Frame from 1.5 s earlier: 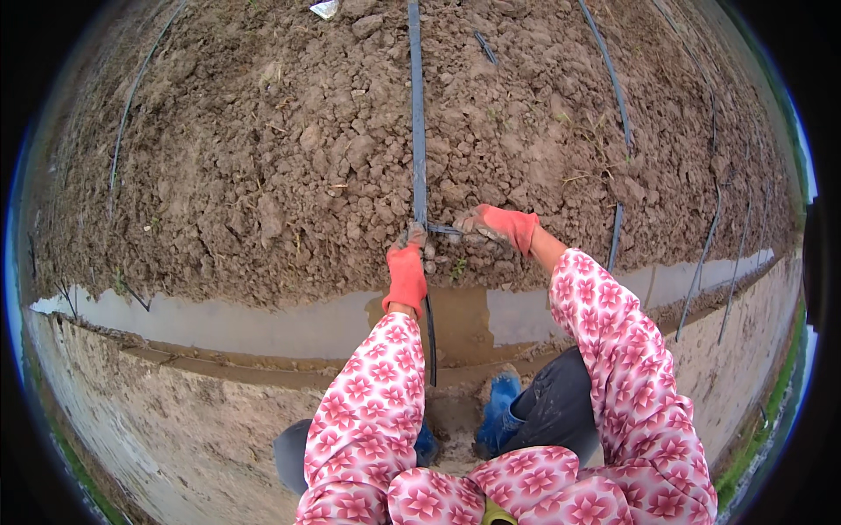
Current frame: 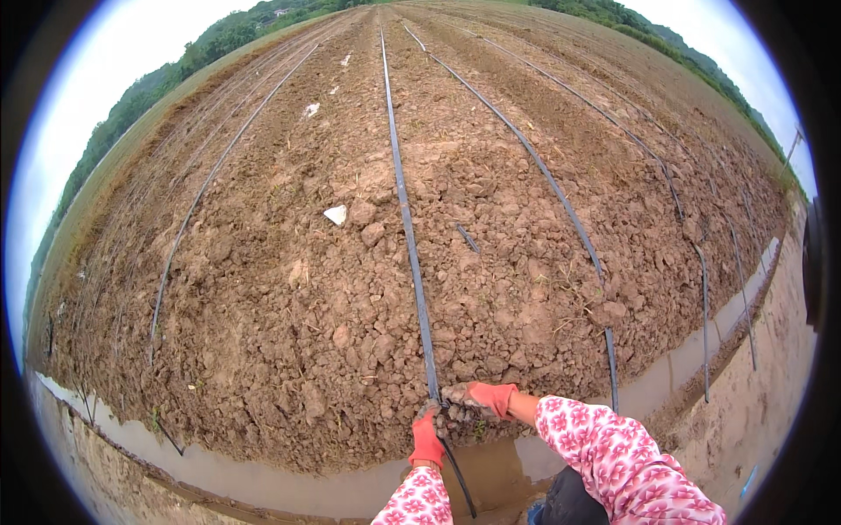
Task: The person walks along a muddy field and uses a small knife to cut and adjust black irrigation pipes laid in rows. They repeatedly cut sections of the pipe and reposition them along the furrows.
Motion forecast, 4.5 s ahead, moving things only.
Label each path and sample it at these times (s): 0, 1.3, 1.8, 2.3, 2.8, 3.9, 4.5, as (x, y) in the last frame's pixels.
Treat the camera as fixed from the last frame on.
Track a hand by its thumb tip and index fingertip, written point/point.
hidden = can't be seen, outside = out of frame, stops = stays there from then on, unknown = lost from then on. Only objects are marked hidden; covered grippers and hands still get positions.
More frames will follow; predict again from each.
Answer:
long black irrigation pipe: (426, 335) (436, 353) (434, 352) (433, 349) (435, 348) (430, 347) (429, 334)
right hand: (462, 398)/(459, 398) (471, 389)/(469, 387) (456, 395)/(456, 393) (450, 396)/(448, 394) (448, 394)/(449, 397) (441, 396)/(446, 395) (437, 396)/(452, 395)

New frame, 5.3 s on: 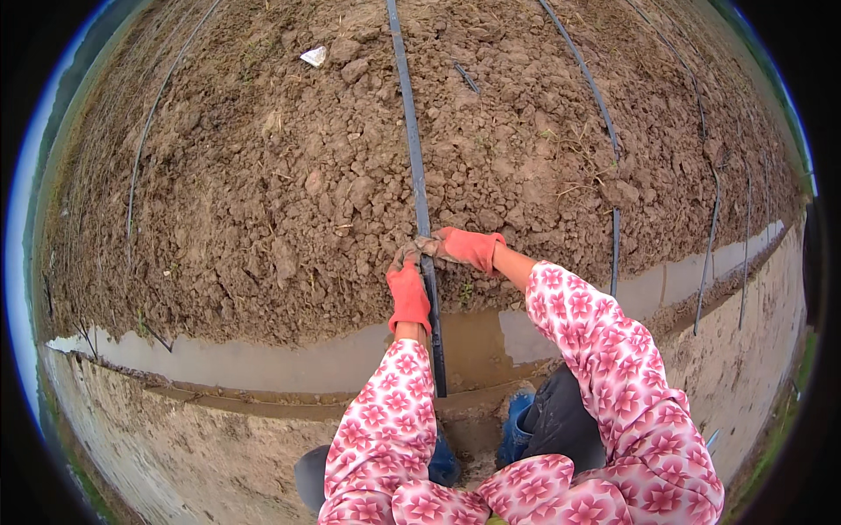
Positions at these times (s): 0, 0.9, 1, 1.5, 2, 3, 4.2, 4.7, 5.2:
long black irrigation pipe: (418, 181) (421, 182) (418, 183) (424, 181) (421, 185) (414, 192) (415, 194) (421, 197) (415, 202)
left hand: (409, 248)/(407, 254) (421, 243)/(420, 240) (421, 243)/(419, 241) (424, 245)/(413, 243) (404, 257)/(411, 250) (412, 250)/(408, 246) (414, 256)/(409, 259) (414, 251)/(412, 250) (410, 256)/(408, 257)

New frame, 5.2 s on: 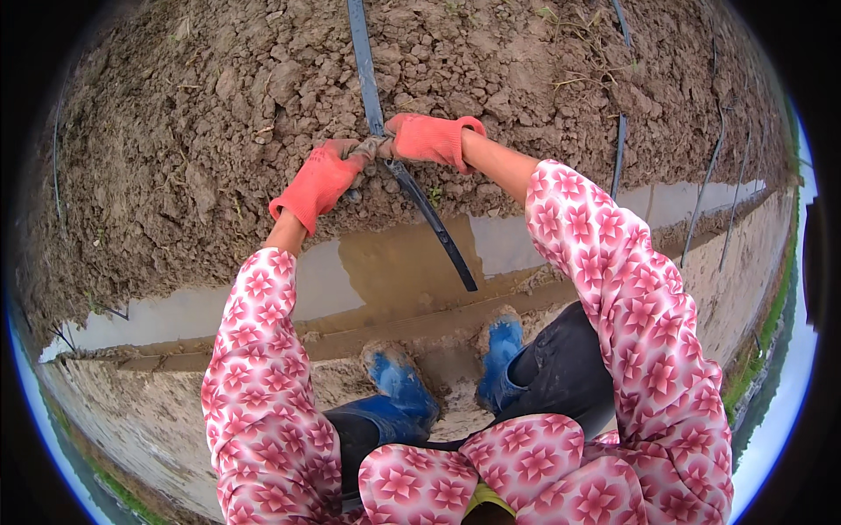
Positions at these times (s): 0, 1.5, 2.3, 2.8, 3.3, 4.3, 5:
long black irrigation pipe: (368, 85) (369, 67) (370, 68) (357, 62) (370, 65) (364, 80) (382, 88)
short black pipe strip: (380, 139) (361, 154) hidden hidden hidden (377, 131) hidden
left hand: (362, 155)/(359, 157) (384, 167)/(375, 169) (365, 150)/(360, 152) (371, 130)/(374, 130) (374, 161)/(371, 126) (364, 151)/(365, 129) (405, 187)/(377, 135)
right hand: (380, 152)/(401, 145) (376, 137)/(377, 144) (372, 135)/(387, 130) (368, 140)/(362, 143) (376, 140)/(371, 138) (396, 159)/(391, 153) (382, 154)/(398, 162)

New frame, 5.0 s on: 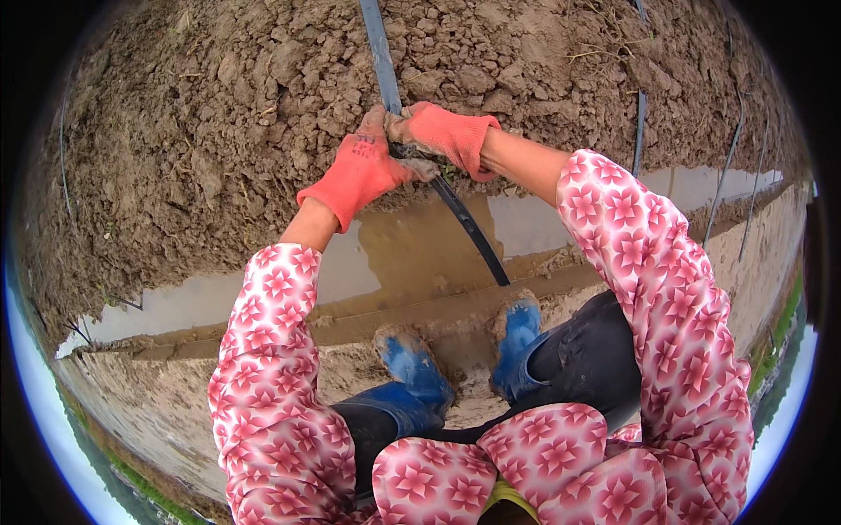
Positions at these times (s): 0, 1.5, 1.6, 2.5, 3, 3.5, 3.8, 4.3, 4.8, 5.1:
long black irrigation pipe: (382, 66) (375, 15) (360, 19) (373, 30) (369, 32) (359, 1) stops
brown soil clod: (195, 179) (195, 179) (195, 179) (208, 140) (218, 113) (400, 100) (393, 104) (380, 110) stops
left hand: (411, 167)/(379, 114) (408, 155)/(376, 142) (406, 166)/(376, 160) (223, 170)/(182, 164) (249, 127)/(207, 98) (382, 118)/(393, 84) (383, 115)/(383, 61) (177, 187)/(138, 191) (195, 216)/(158, 196) (188, 220)/(156, 212)
right hand: (386, 133)/(403, 141) (400, 118)/(394, 99) (396, 116)/(392, 104) (401, 119)/(394, 111) (407, 126)/(398, 114) (416, 120)/(412, 95) (418, 109)/(408, 97) (413, 118)/(416, 92) (417, 100)/(417, 94) (412, 98)/(413, 96)

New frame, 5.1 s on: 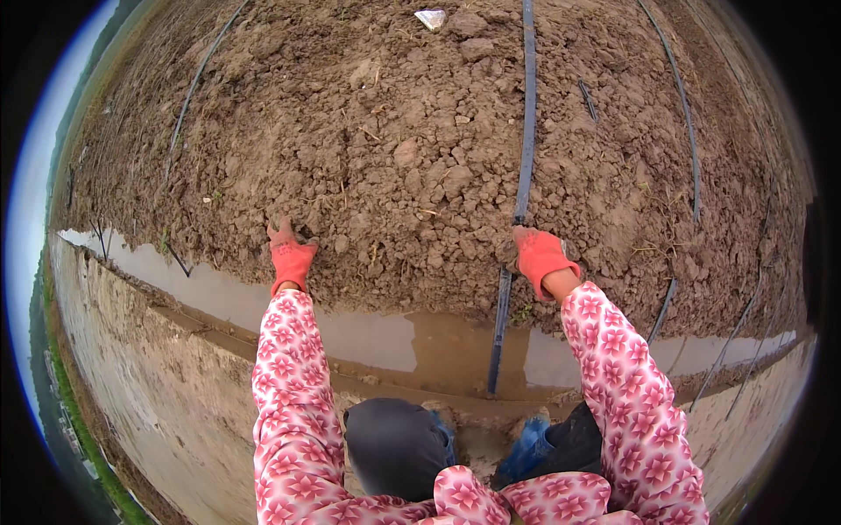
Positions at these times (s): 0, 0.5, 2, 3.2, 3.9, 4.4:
long black irrigation pipe: (692, 151) (692, 151) (692, 151) (692, 151) (694, 173) (703, 180)
short black pipe strip: (589, 101) (589, 101) (589, 101) (676, 305) (677, 288) (680, 296)
left hand: (313, 241)/(287, 216) (476, 246)/(481, 196) (506, 248)/(539, 219) (513, 254)/(542, 215) (504, 261)/(531, 212) (513, 256)/(540, 213)
right hand: (527, 246)/(527, 244) (521, 246)/(521, 240) (575, 148)/(586, 139) (665, 305)/(665, 311) (669, 291)/(671, 297) (672, 289)/(669, 292)

